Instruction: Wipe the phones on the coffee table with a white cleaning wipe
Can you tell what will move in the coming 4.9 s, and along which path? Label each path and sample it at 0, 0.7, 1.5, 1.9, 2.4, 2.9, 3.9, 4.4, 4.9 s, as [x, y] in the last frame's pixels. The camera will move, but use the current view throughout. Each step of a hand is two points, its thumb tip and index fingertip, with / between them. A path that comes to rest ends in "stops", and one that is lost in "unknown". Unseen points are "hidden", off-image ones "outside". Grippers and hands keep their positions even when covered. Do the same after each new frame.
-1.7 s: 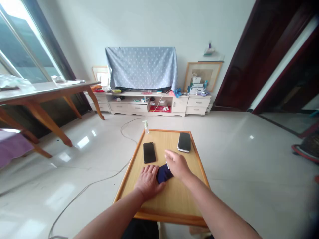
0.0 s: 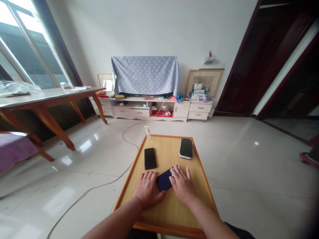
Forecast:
red smartphone with dark blue screen: [167, 179] [168, 177] [171, 175] [170, 178] [169, 178] [169, 178] [170, 177] [168, 173] [166, 172]
white cleaning wipe: [174, 171] [168, 172] [159, 177] [164, 174] [170, 176] [167, 181] [179, 169] [181, 164] [183, 168]
left hand: [163, 192]/[160, 175] [162, 190]/[160, 175] [157, 190]/[159, 174] [160, 191]/[160, 176] [161, 192]/[160, 177] [162, 192]/[160, 177] [161, 188]/[162, 180] [158, 181]/[160, 178] [154, 181]/[156, 179]
right hand: [171, 177]/[171, 168] [168, 178]/[167, 171] [158, 188]/[156, 179] [165, 181]/[163, 173] [169, 184]/[169, 175] [167, 189]/[166, 180] [184, 167]/[180, 166] [185, 165]/[183, 162] [184, 160]/[183, 162]

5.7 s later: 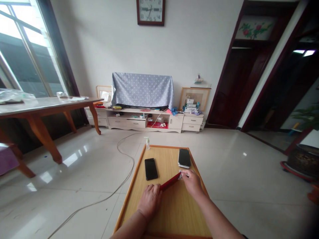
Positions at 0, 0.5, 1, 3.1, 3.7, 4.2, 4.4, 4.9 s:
white cleaning wipe: [181, 175] [181, 174] [165, 184] [165, 185] [181, 173] [179, 178] [178, 179] [185, 188]
left hand: [160, 191]/[161, 190] [160, 190]/[161, 190] [159, 191]/[161, 191] [160, 191]/[162, 189] [160, 190]/[161, 188] [161, 189]/[161, 190] [160, 189]/[161, 189] [161, 188]/[159, 179]
right hand: [184, 173]/[181, 172] [183, 170]/[181, 172] [166, 180]/[164, 184] [164, 182]/[162, 184] [181, 166]/[181, 170] unknown

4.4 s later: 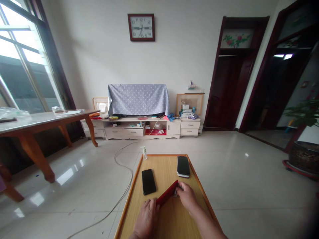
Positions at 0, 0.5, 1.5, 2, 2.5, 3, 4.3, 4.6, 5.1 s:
white cleaning wipe: [176, 193] [183, 202] [182, 193] [182, 189] [179, 190] [181, 191] [160, 199] [179, 185] [161, 197]
left hand: [157, 205]/[159, 205] [157, 205]/[156, 194] [158, 209]/[161, 201] [157, 207]/[159, 202] [156, 206]/[159, 206] stops
right hand: [177, 187]/[175, 186] [180, 188]/[180, 193] unknown

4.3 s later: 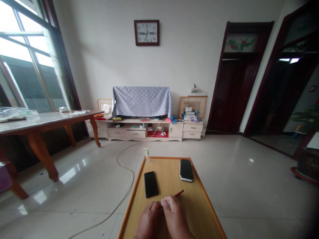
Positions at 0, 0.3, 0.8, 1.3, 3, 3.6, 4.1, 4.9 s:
red smartphone with dark blue screen: [172, 197] [171, 199] [173, 197] [170, 199] [172, 200] [173, 207] [173, 210] [176, 213]
white cleaning wipe: [164, 202] [182, 189] [165, 200] [181, 189] [189, 197] [190, 207] [191, 210] [194, 216]
left hand: [160, 209]/[162, 211] [160, 209]/[162, 209] [161, 210]/[163, 211] [160, 209]/[162, 209] [160, 206]/[160, 202] [167, 223]/[162, 198] [166, 225]/[163, 202] [173, 230]/[167, 213]
right hand: [164, 201]/[163, 205] [181, 186]/[181, 189] [164, 202]/[162, 206] [180, 187]/[179, 189] [184, 196]/[181, 193] [186, 196]/[187, 203] unknown

